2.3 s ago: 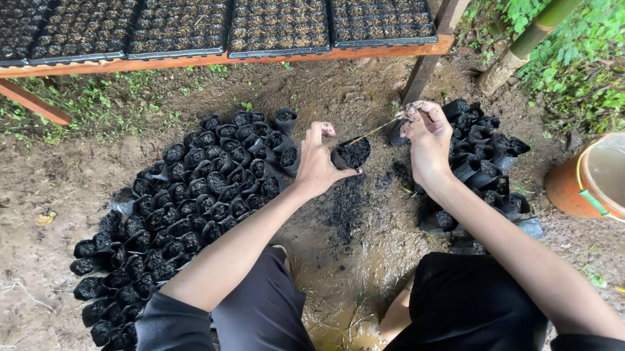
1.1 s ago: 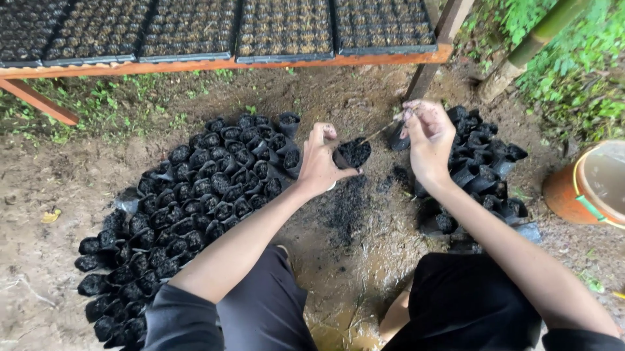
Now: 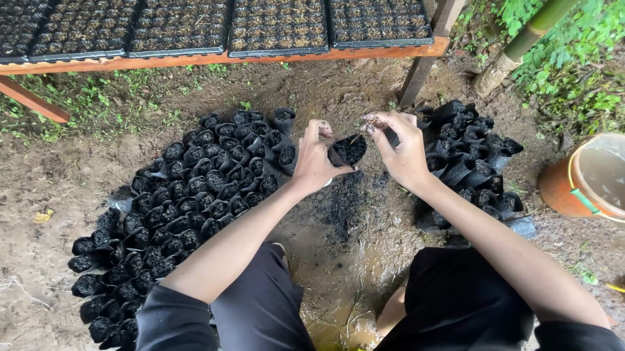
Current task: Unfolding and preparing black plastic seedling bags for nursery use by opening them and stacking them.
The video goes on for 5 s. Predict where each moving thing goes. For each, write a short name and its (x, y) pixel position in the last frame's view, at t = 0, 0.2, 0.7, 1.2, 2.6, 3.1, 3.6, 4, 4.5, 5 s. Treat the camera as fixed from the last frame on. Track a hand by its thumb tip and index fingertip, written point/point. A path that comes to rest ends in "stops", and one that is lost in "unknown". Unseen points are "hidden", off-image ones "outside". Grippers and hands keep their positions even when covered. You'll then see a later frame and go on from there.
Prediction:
left hand: (355, 171)/(335, 150) (354, 168)/(337, 147) (355, 168)/(337, 142) (355, 168)/(337, 138) (357, 165)/(328, 131) (356, 165)/(328, 132) (357, 169)/(334, 150) (356, 165)/(328, 130) (356, 166)/(328, 130) (355, 170)/(339, 141)
right hand: (376, 129)/(370, 120) (376, 131)/(372, 122) (380, 128)/(378, 118) (386, 121)/(389, 111) (379, 122)/(380, 111) (378, 123)/(379, 111) (379, 125)/(378, 116) stops

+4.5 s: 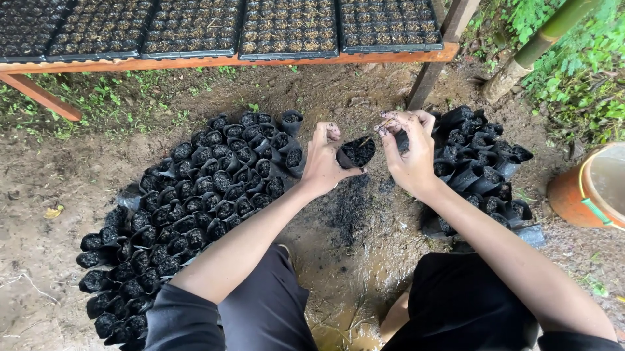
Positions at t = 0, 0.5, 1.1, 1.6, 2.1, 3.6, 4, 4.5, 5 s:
left hand: (364, 170)/(337, 134) (362, 174)/(347, 145) (364, 171)/(345, 141) (364, 169)/(341, 137) (365, 171)/(345, 141) (365, 169)/(336, 133) (360, 159)/(328, 132) (365, 166)/(336, 134) (364, 172)/(343, 153)

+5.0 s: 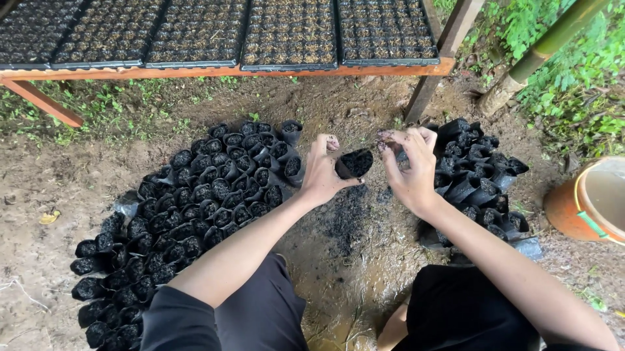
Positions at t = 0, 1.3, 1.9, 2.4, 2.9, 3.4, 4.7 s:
right hand: (390, 145)/(384, 135) (389, 141)/(386, 132) (379, 149)/(376, 141) (390, 142)/(390, 134) (385, 147)/(385, 143) (392, 142)/(397, 136) (376, 152)/(372, 150)

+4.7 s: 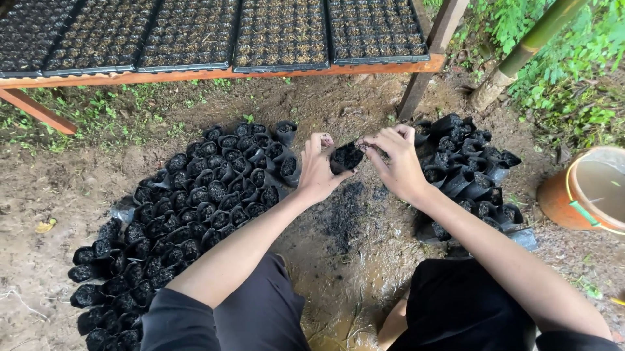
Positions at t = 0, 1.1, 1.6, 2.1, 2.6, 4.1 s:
soil-filled black seedling bag: (347, 157) (334, 149) (336, 150) (342, 156) stops
thin wooden stick: (358, 145) (361, 120) (371, 133) (353, 145) stops
left hand: (354, 175)/(334, 163) (348, 162)/(326, 157) (348, 164)/(328, 157) (349, 174)/(331, 165) stops
right hand: (369, 147)/(365, 146) (380, 148)/(386, 167) (391, 131)/(387, 129) (365, 146)/(361, 139) (369, 151)/(367, 147) (370, 143)/(362, 136)

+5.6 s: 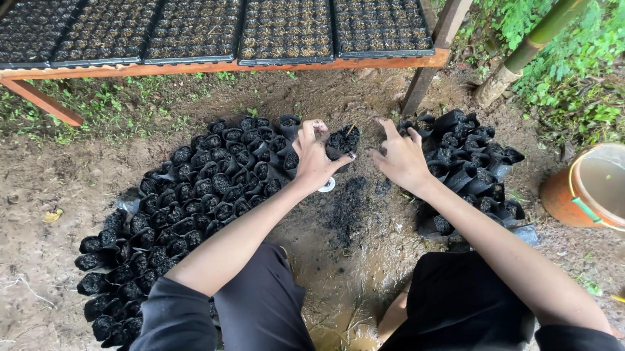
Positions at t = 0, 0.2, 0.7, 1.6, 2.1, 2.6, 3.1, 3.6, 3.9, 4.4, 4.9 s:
soil-filled black seedling bag: (342, 143) (342, 144) (347, 149) (350, 152) (350, 151) (350, 153) (348, 150) (347, 151) (352, 155) stops
thin wooden stick: (351, 130) (352, 129) (358, 135) (359, 142) (366, 137) (359, 145) (363, 139) (359, 142) (363, 144) (361, 143) (357, 145)
left hand: (353, 158)/(333, 136) (352, 162)/(332, 138) (353, 167)/(336, 145) (357, 171)/(341, 145) (357, 170)/(340, 144) (356, 172)/(340, 144) (356, 168)/(339, 143) (356, 169)/(338, 141) (358, 171)/(341, 145) (358, 174)/(341, 153) (357, 172)/(341, 151)
right hand: (372, 155)/(376, 122) (375, 156)/(375, 114) (369, 141)/(366, 126) (369, 141)/(370, 135) (385, 127)/(382, 124) (372, 140)/(372, 137) (382, 128)/(382, 127) (368, 140)/(368, 133) (373, 138)/(373, 133) (378, 133)/(378, 127) (366, 142)/(362, 135)

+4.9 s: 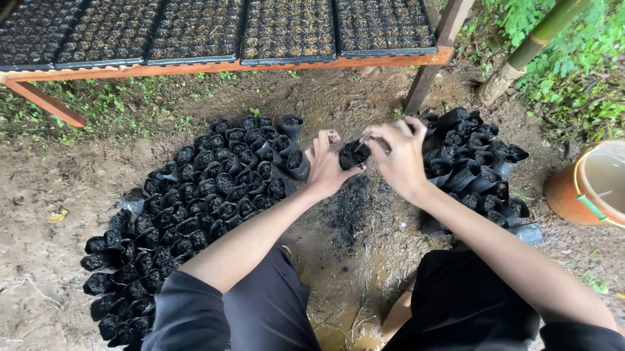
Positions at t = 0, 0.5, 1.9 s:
thin wooden stick: (361, 143) (367, 140) (387, 129)
right hand: (370, 140)/(366, 134) (380, 138)/(380, 127) (408, 122)/(408, 115)

